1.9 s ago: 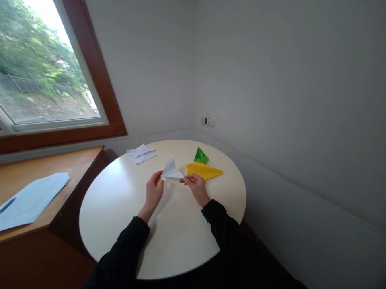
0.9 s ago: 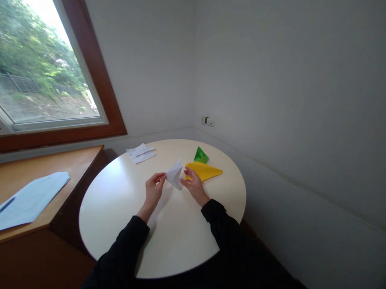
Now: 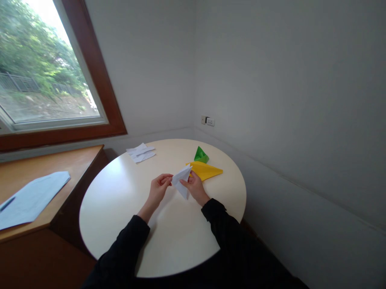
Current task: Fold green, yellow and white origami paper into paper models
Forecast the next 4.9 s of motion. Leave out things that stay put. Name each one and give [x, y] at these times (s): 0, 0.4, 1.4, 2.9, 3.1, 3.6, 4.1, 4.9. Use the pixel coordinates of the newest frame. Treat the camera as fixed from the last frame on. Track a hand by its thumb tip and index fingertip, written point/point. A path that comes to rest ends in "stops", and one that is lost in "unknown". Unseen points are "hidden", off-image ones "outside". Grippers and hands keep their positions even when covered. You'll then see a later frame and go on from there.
left hand: [173, 178]/[173, 178] [172, 177]/[170, 177] [168, 176]/[165, 177] [168, 176]/[165, 176] [168, 175]/[166, 176] [173, 178]/[173, 182] stops

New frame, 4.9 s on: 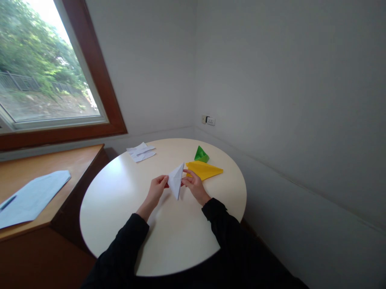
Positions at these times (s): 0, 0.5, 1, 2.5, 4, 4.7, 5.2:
left hand: [171, 176]/[172, 180] [171, 177]/[173, 180] [173, 179]/[172, 177] [174, 185]/[176, 177] [170, 180]/[173, 178] [168, 179]/[170, 175] [167, 179]/[168, 172]
right hand: [182, 180]/[182, 171] [181, 181]/[183, 171] [180, 182]/[189, 164] [183, 185]/[175, 181] [181, 181]/[178, 178] [183, 180]/[181, 179] [183, 178]/[183, 178]

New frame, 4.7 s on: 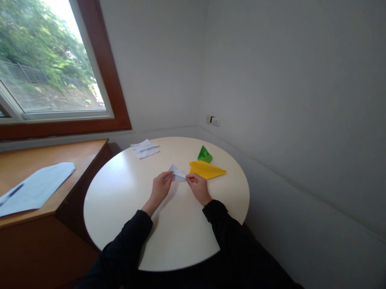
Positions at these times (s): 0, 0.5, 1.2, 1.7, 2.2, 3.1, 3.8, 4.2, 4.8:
white folded origami paper: [177, 173] [177, 174] [179, 173] [181, 175] [181, 177] [179, 181] [180, 184] [180, 181] [180, 178]
left hand: [171, 176]/[174, 173] [170, 176]/[172, 169] [179, 179]/[178, 174] [179, 179]/[182, 175] [179, 181]/[183, 178] [180, 185]/[185, 180] [180, 187]/[185, 184] [177, 182]/[176, 172] [180, 185]/[183, 178]
right hand: [187, 179]/[184, 178] [187, 176]/[186, 176] [181, 184]/[179, 181] [182, 185]/[172, 176] [178, 187]/[171, 179] [179, 186]/[175, 185] [181, 184]/[179, 183] [187, 180]/[186, 170] [188, 179]/[184, 177]

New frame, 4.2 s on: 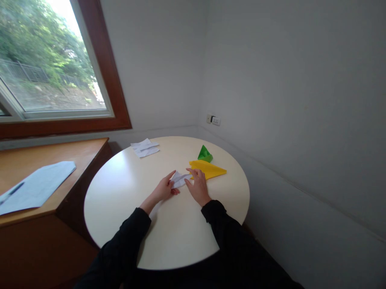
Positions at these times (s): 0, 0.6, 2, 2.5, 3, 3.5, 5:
left hand: [177, 181]/[176, 171] [180, 184]/[183, 177] [174, 179]/[176, 176] [177, 177]/[177, 176] [179, 179]/[178, 179] [179, 178]/[178, 175] [173, 183]/[180, 174]
right hand: [187, 179]/[186, 169] [188, 178]/[184, 176] [185, 177]/[185, 179] [187, 176]/[186, 177] [184, 182]/[179, 183] [184, 182]/[176, 177] [183, 182]/[179, 181]

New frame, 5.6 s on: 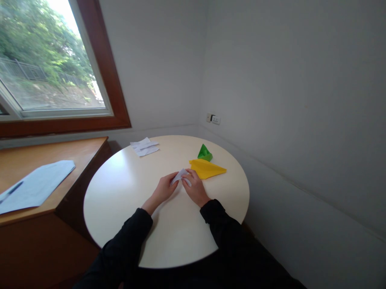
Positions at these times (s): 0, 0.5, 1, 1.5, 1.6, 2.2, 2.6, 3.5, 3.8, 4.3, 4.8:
white folded origami paper: [181, 176] [180, 172] [177, 170] [175, 170] [175, 170] [178, 169] [178, 169] [178, 176] [178, 176] [180, 174] [181, 173]
left hand: [179, 181]/[182, 174] [174, 175]/[176, 173] [173, 175]/[173, 172] [169, 172]/[169, 175] [169, 172]/[169, 175] [175, 175]/[174, 177] [177, 179]/[177, 178] [179, 180]/[182, 176] [176, 178]/[175, 169] [176, 178]/[178, 170] [177, 179]/[179, 176]

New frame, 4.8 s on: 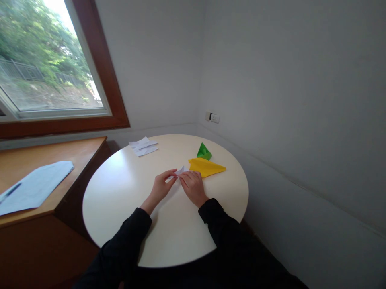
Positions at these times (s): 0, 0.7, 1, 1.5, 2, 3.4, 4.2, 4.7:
white folded origami paper: [180, 172] [180, 168] [182, 166] [179, 165] [182, 167] [181, 168] [164, 161] [166, 164]
left hand: [176, 178]/[177, 175] [172, 172]/[171, 171] [170, 171]/[169, 171] [169, 171]/[169, 170] [172, 173]/[172, 172] [174, 163]/[172, 164] [156, 154]/[160, 147] [159, 150]/[164, 157]
right hand: [180, 178]/[177, 177] [188, 173]/[185, 170] [189, 173]/[184, 171] [188, 173]/[188, 163] [186, 175]/[184, 172] [184, 155]/[185, 162] [164, 146]/[166, 153] [165, 142]/[161, 145]

